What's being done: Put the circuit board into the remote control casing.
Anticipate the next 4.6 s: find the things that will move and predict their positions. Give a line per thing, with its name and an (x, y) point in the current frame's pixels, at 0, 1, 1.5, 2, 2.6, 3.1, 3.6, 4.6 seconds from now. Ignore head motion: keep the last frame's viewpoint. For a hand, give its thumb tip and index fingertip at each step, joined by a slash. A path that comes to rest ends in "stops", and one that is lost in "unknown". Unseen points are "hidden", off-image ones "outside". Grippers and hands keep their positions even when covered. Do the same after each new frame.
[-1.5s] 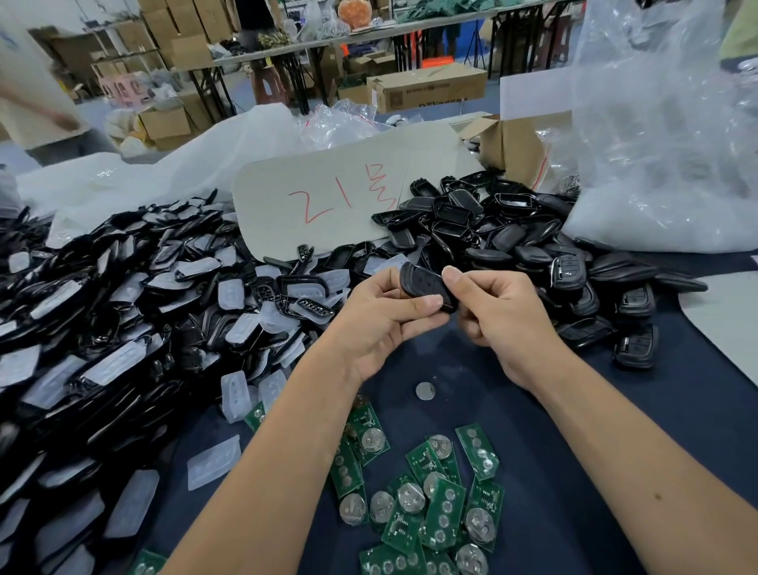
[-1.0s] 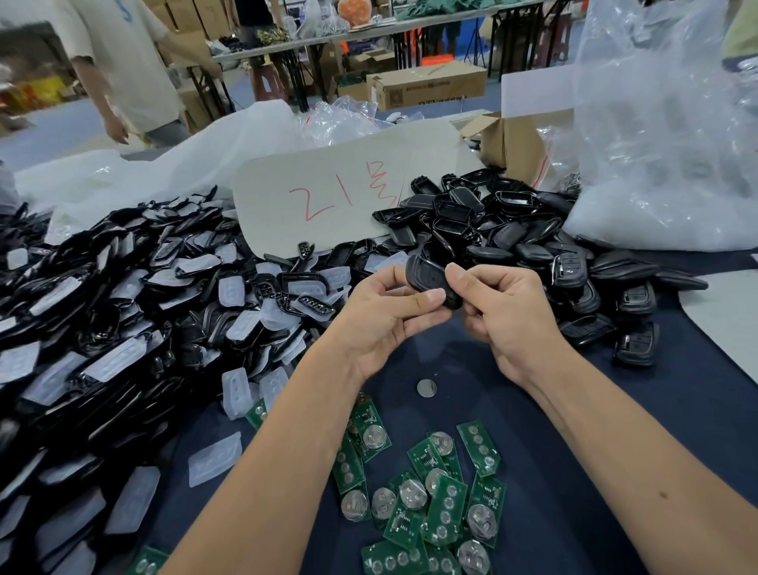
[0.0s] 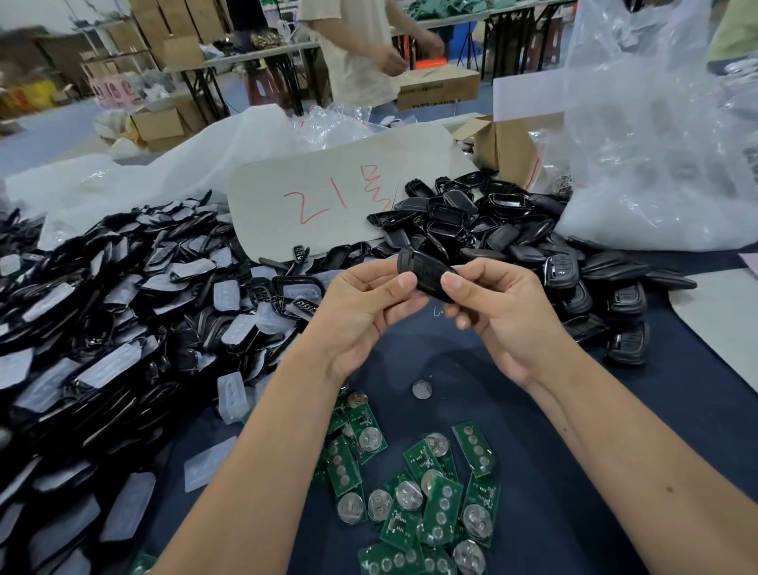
green circuit board: hidden hidden (362, 421) (436, 314) (456, 274) (449, 283) stops
black casing half with white button pad: hidden hidden hidden (371, 314) (383, 299) (426, 310) stops
translucent rubber button pad: hidden hidden hidden (385, 290) (418, 341) stops
small black plastic cover: hidden hidden hidden hidden hidden hidden (378, 314) (379, 342)
left hand: (411, 278)/(425, 264) (389, 267)/(392, 275) (319, 274)/(331, 272) (381, 312)/(370, 307) (382, 314)/(382, 287) (412, 274)/(399, 301) (380, 310)/(374, 293) (339, 260)/(344, 255)
right hand: (445, 284)/(446, 284) (439, 291)/(440, 289) (348, 424)/(364, 390) (426, 288)/(441, 312) (452, 274)/(457, 277) (456, 277)/(454, 276) (460, 278)/(464, 279) (457, 277)/(462, 274)

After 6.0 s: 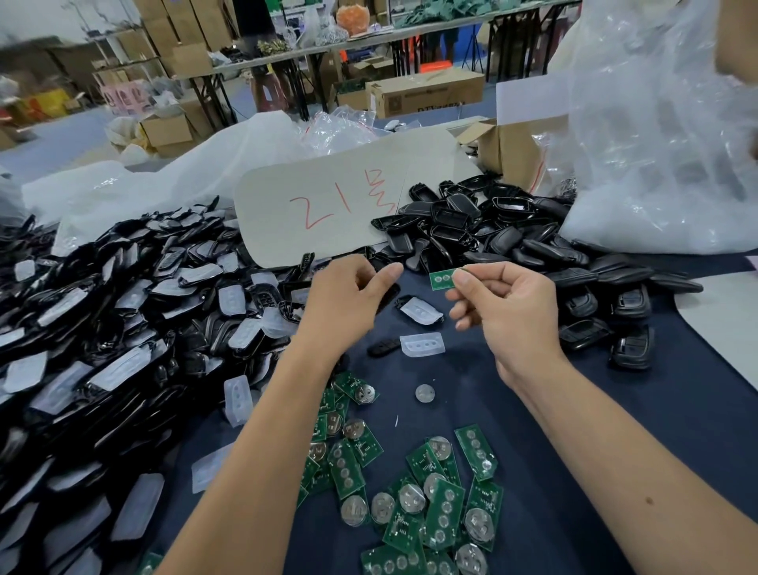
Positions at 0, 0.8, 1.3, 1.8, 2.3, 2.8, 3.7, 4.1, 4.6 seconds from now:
green circuit board: (445, 280) (430, 297) (428, 299) (432, 300) (425, 297) (392, 324) hidden hidden (395, 321)
black remote casing back half: hidden (413, 307) (413, 310) (424, 293) (424, 285) (392, 330) (395, 332) (394, 330) (393, 327)
black casing half with white button pad: (419, 311) (419, 311) (419, 311) (419, 311) (419, 311) (426, 298) (441, 277) (447, 276) (441, 291)
left hand: (396, 265)/(372, 293) (395, 311)/(428, 289) (399, 302)/(430, 285) (418, 304)/(430, 281) (417, 293)/(411, 274) (390, 302)/(386, 290) (424, 283)/(431, 283) (434, 293)/(446, 285) (394, 309)/(379, 304)
right hand: (458, 276)/(463, 277) (436, 290)/(441, 285) (434, 295)/(438, 290) (434, 294)/(448, 296) (433, 287)/(446, 289) (439, 294)/(434, 301) (453, 286)/(448, 264) (441, 279)/(441, 272) (452, 273)/(444, 272)

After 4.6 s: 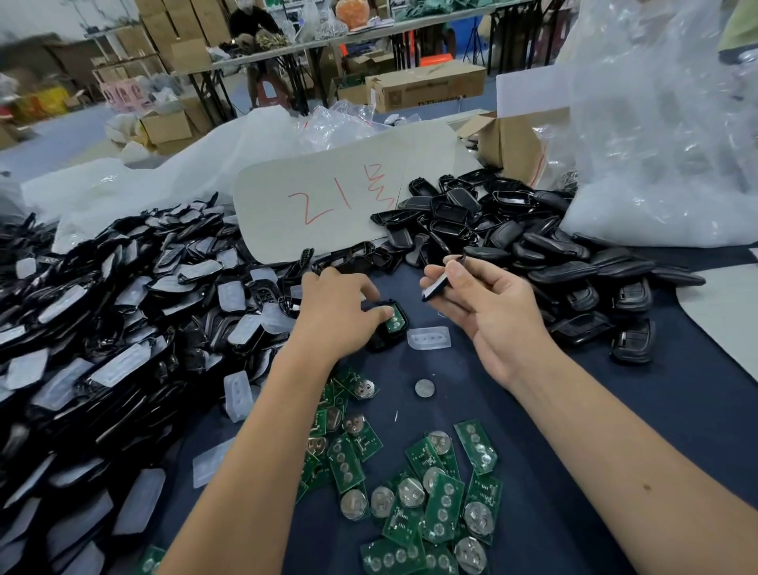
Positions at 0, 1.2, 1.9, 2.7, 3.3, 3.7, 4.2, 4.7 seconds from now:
green circuit board: (394, 317) (401, 278) (408, 276) (415, 276) hidden hidden hidden hidden
black remote casing back half: (392, 322) (398, 278) (405, 276) (414, 276) (440, 290) (435, 292) stops
left hand: (393, 305)/(378, 300) (404, 287)/(397, 257) (408, 285)/(403, 250) (416, 287)/(411, 253) (441, 290)/(443, 289) (430, 310)/(433, 294) (424, 304)/(419, 288) (419, 310)/(415, 294)
right hand: (450, 268)/(443, 267) (453, 270)/(435, 264) (449, 273)/(437, 266) (450, 273)/(437, 268) (446, 268)/(446, 273) (439, 281)/(446, 266) (445, 291)/(439, 276) (441, 298)/(439, 282)

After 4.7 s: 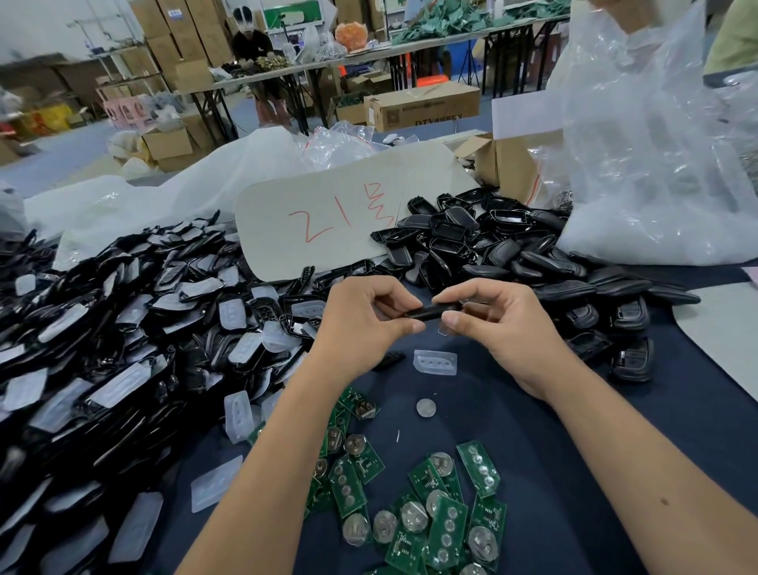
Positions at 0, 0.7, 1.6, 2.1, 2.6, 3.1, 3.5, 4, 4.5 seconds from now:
black remote casing back half: (431, 314) (444, 310) (438, 313) (441, 311) (449, 300) (442, 296) (439, 310) (428, 296) (432, 295)
black casing half with white button pad: (432, 309) (443, 306) (438, 309) (441, 308) (449, 295) (442, 291) (439, 307) (428, 298) (432, 297)
left hand: (420, 328)/(416, 313) (441, 327)/(444, 291) (435, 334)/(436, 301) (434, 334)/(435, 303) (428, 300)/(427, 293) (433, 302)/(429, 282) (426, 318)/(425, 300) (447, 322)/(429, 297) (448, 317)/(433, 299)
right hand: (442, 317)/(440, 301) (453, 296)/(448, 292) (439, 328)/(437, 296) (440, 326)/(438, 295) (438, 309)/(438, 278) (445, 302)/(446, 282) (437, 320)/(436, 303) (447, 290)/(439, 301) (449, 283)/(450, 313)

